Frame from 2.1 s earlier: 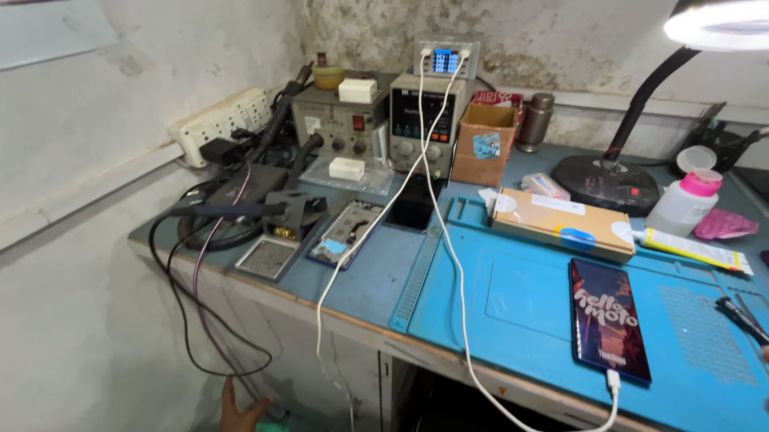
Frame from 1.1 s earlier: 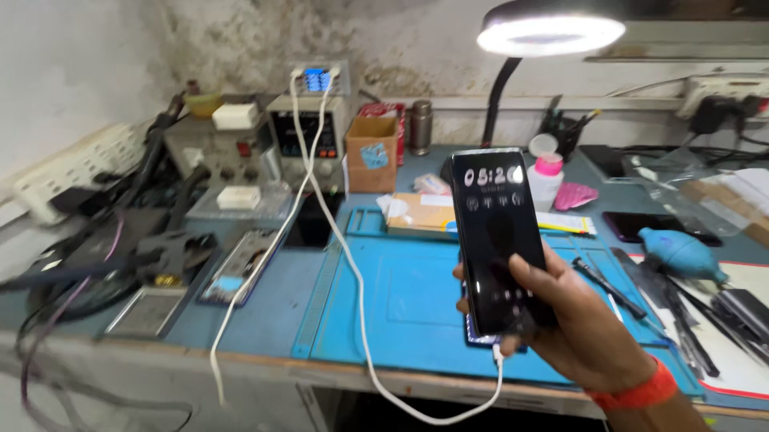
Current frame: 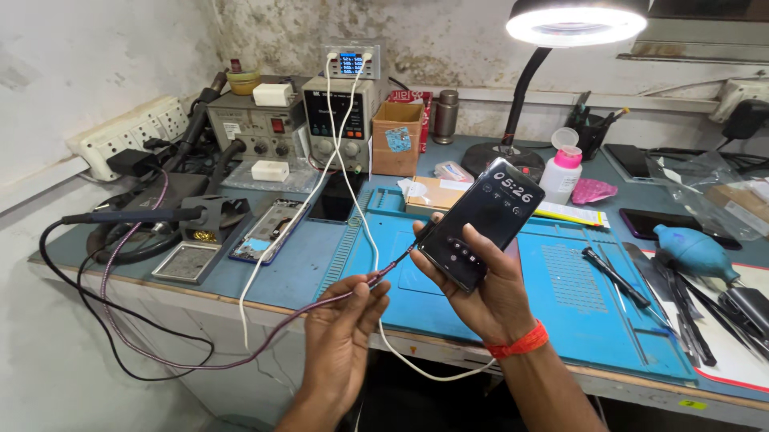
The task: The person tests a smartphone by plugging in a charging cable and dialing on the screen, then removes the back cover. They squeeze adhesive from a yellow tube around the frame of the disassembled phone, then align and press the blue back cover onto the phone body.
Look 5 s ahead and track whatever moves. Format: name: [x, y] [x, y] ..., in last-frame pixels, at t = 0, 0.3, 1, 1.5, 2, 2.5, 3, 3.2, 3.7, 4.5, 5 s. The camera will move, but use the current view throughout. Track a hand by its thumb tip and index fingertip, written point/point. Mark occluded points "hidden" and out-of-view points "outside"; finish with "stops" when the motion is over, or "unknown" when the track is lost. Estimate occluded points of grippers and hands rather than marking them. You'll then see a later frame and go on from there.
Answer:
black smartphone with clock display: [483, 224] [486, 220] [512, 211] [511, 211] [479, 205] [400, 210] [279, 235] [225, 226] [218, 215] [293, 191] [289, 193]
purple braided charging cable: [150, 354] [147, 348] [158, 342] [156, 348] [153, 350] [136, 355] [113, 346] [97, 326] [57, 311] [306, 221] [306, 221]
disassembled phone frame: [269, 229] [269, 229] [269, 229] [269, 229] [269, 229] [269, 229] [269, 229] [269, 229] [278, 227] [280, 263] [274, 257]
left hand: [360, 290]/[366, 279] [385, 294]/[398, 310] [443, 265]/[454, 258] [451, 264]/[468, 264] [432, 273]/[441, 285] [368, 282]/[374, 295] [289, 267]/[262, 219] [249, 256]/[218, 211] [233, 245]/[185, 193] [314, 204]/[282, 167] [306, 190]/[285, 161]
right hand: [470, 227]/[453, 208] [478, 223]/[452, 213] [539, 199]/[475, 200] [534, 201]/[467, 204] [531, 207]/[446, 203] [441, 208]/[364, 220] [303, 231]/[260, 235] [275, 236]/[256, 235] [272, 260]/[279, 255] [277, 330]/[292, 294] [293, 302]/[286, 285]

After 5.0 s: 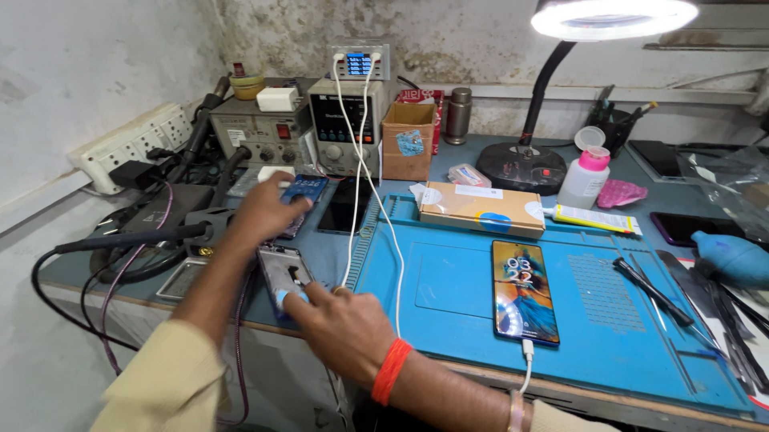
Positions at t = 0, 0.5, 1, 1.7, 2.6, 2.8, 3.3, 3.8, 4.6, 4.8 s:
blue Motorola smartphone: [524, 290] [524, 290] [524, 290] [524, 290] [535, 294] [538, 291] [525, 253] [524, 252] [536, 261] [536, 264]
disassembled phone frame: [286, 280] [347, 222] [590, 226] outside outside stops
left hand: [316, 200]/[293, 170] [331, 219]/[346, 209] [550, 267]/[546, 232] [498, 280]/[491, 250] [507, 273]/[485, 233] [511, 283]/[489, 236] [471, 174]/[529, 170] [474, 168]/[526, 170] [475, 175]/[540, 174] [475, 176]/[552, 178]
right hand: [307, 323]/[299, 305] [381, 272]/[384, 263] [591, 276]/[582, 252] outside [546, 317]/[558, 276] [557, 310]/[570, 273] [549, 269]/[523, 254] [538, 283]/[504, 263] [564, 265]/[504, 258] [541, 287]/[510, 261]

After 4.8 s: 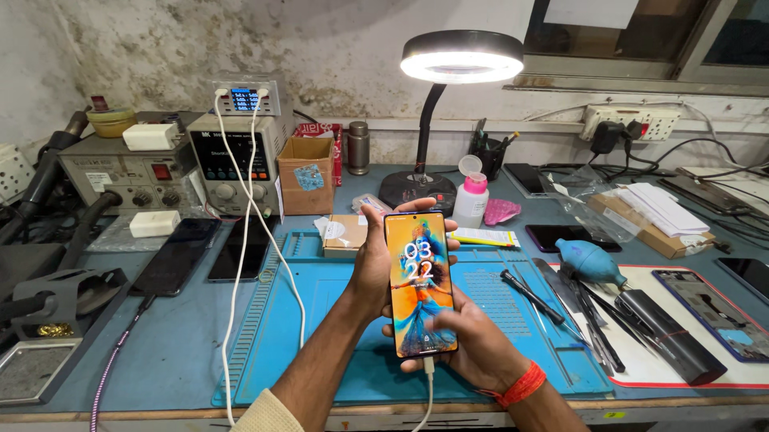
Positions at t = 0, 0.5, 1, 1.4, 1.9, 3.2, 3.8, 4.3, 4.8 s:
blue Motorola smartphone: [421, 284] [427, 282] [429, 278] [440, 273] [445, 273] [455, 269] [459, 263] [457, 263] [455, 267]
left hand: [362, 204]/[433, 201] [371, 203]/[440, 197] [376, 205]/[435, 196] [397, 210]/[436, 207] [424, 257]/[438, 218] [431, 296]/[448, 217] [431, 313]/[450, 227] [446, 308]/[452, 227] [446, 272]/[448, 222]
right hand: [434, 305]/[408, 283] [468, 268]/[408, 277] [437, 313]/[412, 274] [452, 290]/[419, 265] [458, 281]/[420, 271] [454, 282]/[431, 265] [458, 308]/[441, 265] [465, 297]/[441, 261] [460, 289]/[435, 263]

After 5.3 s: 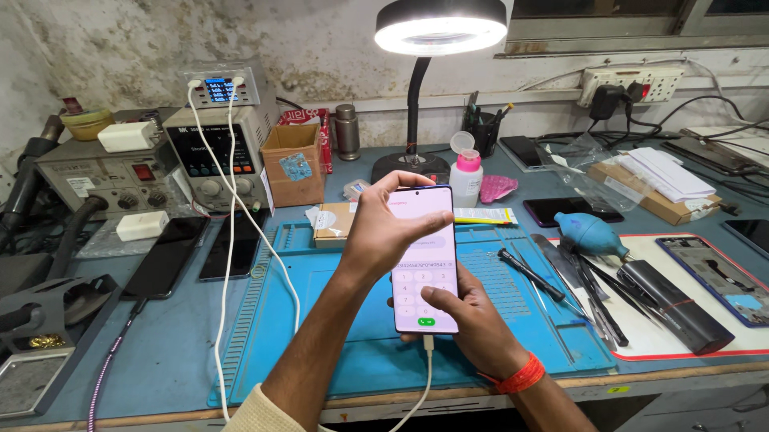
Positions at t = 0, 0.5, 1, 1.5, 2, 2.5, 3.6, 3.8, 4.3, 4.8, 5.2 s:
blue Motorola smartphone: [424, 260] [421, 262] [441, 248] [498, 267] [493, 264] [447, 264] [411, 255] [404, 254] [400, 254] [392, 296] [405, 311]
white charging cable: [297, 302] [299, 302] [298, 300] [279, 282] [294, 293] [288, 295] [290, 295] [293, 295] [294, 296] [304, 302] [296, 308]
left hand: [451, 219]/[434, 188] [409, 156]/[413, 192] [408, 220]/[423, 213] [370, 333]/[349, 287] [398, 305]/[386, 270] [444, 268]/[421, 220] [394, 230]/[411, 212] [373, 225]/[417, 225] [356, 225]/[410, 225] [396, 273]/[400, 255] [396, 302]/[389, 268]
right hand: [426, 290]/[413, 262] [421, 290]/[407, 264] [459, 256]/[422, 239] [547, 261]/[482, 246] [541, 259]/[481, 240] [484, 251]/[430, 249] [396, 284]/[414, 217] [387, 290]/[411, 215] [372, 304]/[406, 221] [424, 317]/[425, 274] [500, 292]/[499, 266]

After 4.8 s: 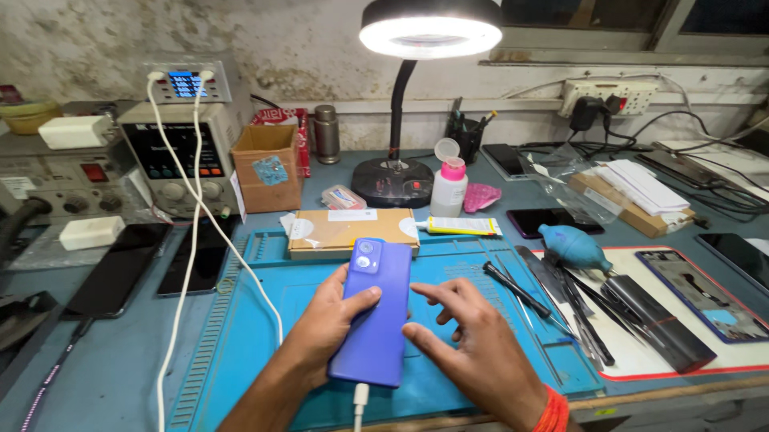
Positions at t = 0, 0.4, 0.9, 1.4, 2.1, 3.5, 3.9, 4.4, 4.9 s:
blue Motorola smartphone: [374, 311] [387, 326] [388, 329] [384, 321] [384, 321] [442, 282] [440, 284] [435, 288] [431, 292]
white charging cable: [278, 318] [275, 321] [278, 320] [264, 319] [257, 319] [257, 322] [255, 322] stops
left hand: [379, 287]/[383, 266] [378, 317]/[370, 279] [374, 325]/[370, 293] [347, 304]/[386, 287] [357, 297]/[372, 274] [431, 371]/[410, 365] [427, 369]/[409, 362] [421, 370]/[400, 365] [417, 373]/[395, 367]
right hand: [408, 335]/[409, 288] [487, 306]/[485, 278] [599, 276]/[603, 272] [447, 326]/[444, 293] [390, 376]/[384, 312] [496, 266]/[412, 263] [495, 269]/[411, 265] [489, 271]/[402, 269] [482, 275]/[397, 277]

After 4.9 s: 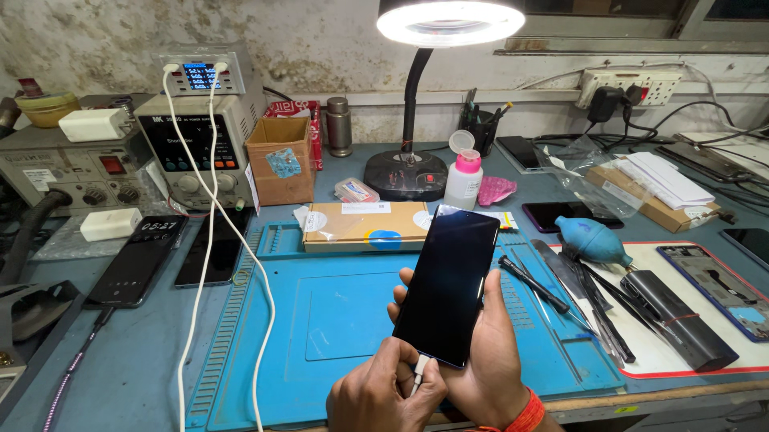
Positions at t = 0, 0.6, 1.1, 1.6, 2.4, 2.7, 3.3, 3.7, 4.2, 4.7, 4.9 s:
blue Motorola smartphone: [447, 286] [503, 256] [554, 257] [556, 265] [550, 266] [542, 267] [543, 268] [534, 269] [398, 306] [397, 332] [406, 340]
white charging cable: [273, 314] [226, 312] [191, 346] [191, 346] [191, 346] [191, 346] [191, 346] [191, 294] [181, 354] stops
white charging cable: [207, 258] [207, 258] [207, 258] [207, 258] [207, 258] [207, 258] [207, 258] [189, 265] stops
left hand: [432, 367]/[410, 360] [304, 331]/[283, 327] [424, 367]/[384, 309] [481, 384]/[444, 324] [395, 341]/[379, 291] [324, 328]/[290, 281] [433, 361]/[416, 307] [233, 338]/[220, 332] [370, 330]/[361, 269] [382, 374]/[387, 310] [384, 388]/[394, 314]
right hand: [500, 270]/[412, 270] [561, 245]/[484, 230] [611, 254]/[530, 229] [613, 267]/[538, 238] [605, 267]/[530, 240] [597, 263]/[521, 241] [600, 264]/[521, 244] [589, 257]/[512, 240] [413, 343]/[393, 288] [415, 373]/[394, 315] [437, 381]/[408, 325]

